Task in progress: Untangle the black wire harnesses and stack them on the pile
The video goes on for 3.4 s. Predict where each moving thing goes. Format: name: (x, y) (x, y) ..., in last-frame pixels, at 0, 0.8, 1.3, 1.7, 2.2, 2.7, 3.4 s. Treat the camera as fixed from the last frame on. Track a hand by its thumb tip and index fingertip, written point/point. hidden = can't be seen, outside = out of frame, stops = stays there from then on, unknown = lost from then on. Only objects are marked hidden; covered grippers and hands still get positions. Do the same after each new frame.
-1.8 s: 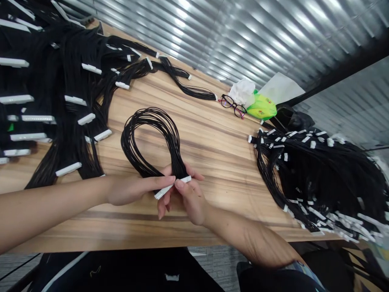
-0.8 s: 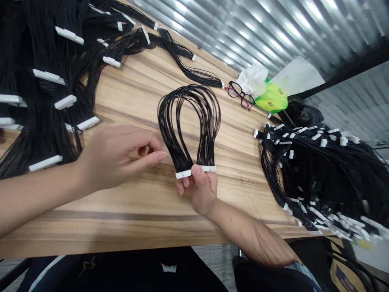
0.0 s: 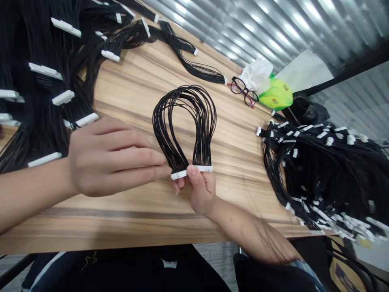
black wire harness with white connectors: (185, 97) (200, 93) (197, 90) (190, 88) (182, 94) (193, 99) (186, 99)
left hand: (156, 155)/(166, 165) (164, 163)/(169, 158) (134, 161)/(176, 168) (158, 165)/(172, 167) (166, 167)/(152, 163) (157, 182)/(150, 188) (140, 157)/(173, 162)
right hand: (187, 166)/(177, 188) (203, 158)/(188, 176) (194, 172)/(180, 182) (189, 173)/(177, 185) (194, 159)/(181, 178) (203, 152)/(192, 169) (193, 164)/(180, 182)

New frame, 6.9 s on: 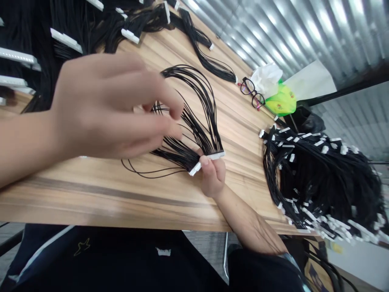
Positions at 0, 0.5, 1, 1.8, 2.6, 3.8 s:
black wire harness with white connectors: (190, 89) (204, 91) (196, 92) (194, 94) (197, 95) (191, 98)
right hand: (202, 156)/(189, 175) (222, 143)/(204, 160) (207, 155)/(188, 165) (206, 154)/(186, 166) (212, 145)/(193, 162) (195, 154)/(186, 166)

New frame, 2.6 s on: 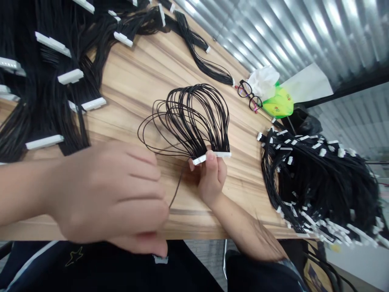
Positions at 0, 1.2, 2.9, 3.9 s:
left hand: (168, 231)/(138, 210) (170, 153)/(170, 156) (153, 147)/(177, 154) (172, 156)/(167, 158)
right hand: (208, 152)/(189, 169) (191, 161)/(182, 174) (195, 159)/(185, 172) (196, 159)/(184, 172)

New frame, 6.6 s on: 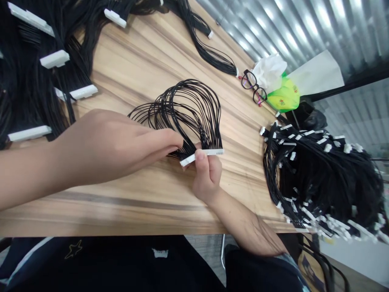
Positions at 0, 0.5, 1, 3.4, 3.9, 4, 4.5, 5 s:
black wire harness with white connectors: (183, 98) (180, 99) (178, 99) (180, 100) (173, 101) (173, 100) (178, 100) (177, 99)
right hand: (197, 151)/(183, 168) (190, 156)/(180, 171) (184, 157)/(178, 170) (185, 159)/(179, 172) (197, 153)/(182, 169) (198, 153)/(182, 169) (192, 155)/(179, 171) (192, 154)/(179, 169)

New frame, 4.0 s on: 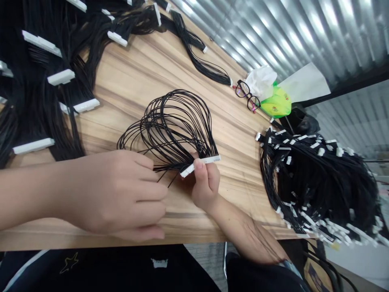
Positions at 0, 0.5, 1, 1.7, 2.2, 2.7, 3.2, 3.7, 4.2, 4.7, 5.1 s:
black wire harness with white connectors: (171, 112) (176, 111) (176, 111) (173, 113) (172, 109) (175, 111) (176, 110) (178, 117) (177, 117) (172, 114) (170, 116)
left hand: (166, 218)/(141, 211) (155, 155)/(174, 159) (150, 155)/(175, 159) (168, 215)/(145, 205) unknown
right hand: (196, 161)/(181, 177) (191, 163)/(178, 179) (190, 162)/(178, 177) (199, 155)/(186, 172) (194, 166)/(177, 180) (189, 166)/(174, 180) (192, 161)/(180, 179) (199, 155)/(184, 173) (194, 158)/(181, 177) (182, 165)/(177, 182) (199, 149)/(184, 170)

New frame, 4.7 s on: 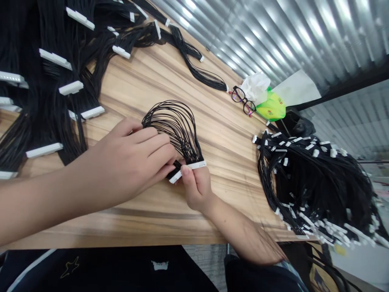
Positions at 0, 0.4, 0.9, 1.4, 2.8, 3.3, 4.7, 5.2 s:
black wire harness with white connectors: (171, 119) (170, 121) (172, 119) (169, 122) (151, 131) (206, 116) hidden hidden
left hand: (173, 161)/(164, 164) (164, 200)/(145, 203) (156, 157)/(178, 160) (168, 192)/(150, 191) (148, 205)/(175, 221) (175, 120)/(185, 119) (207, 127)/(213, 113) (48, 182)/(52, 169)
right hand: (182, 166)/(177, 184) (197, 152)/(184, 172) (186, 162)/(176, 180) (195, 152)/(183, 173) (180, 163)/(175, 183) (237, 140)/(215, 153) unknown

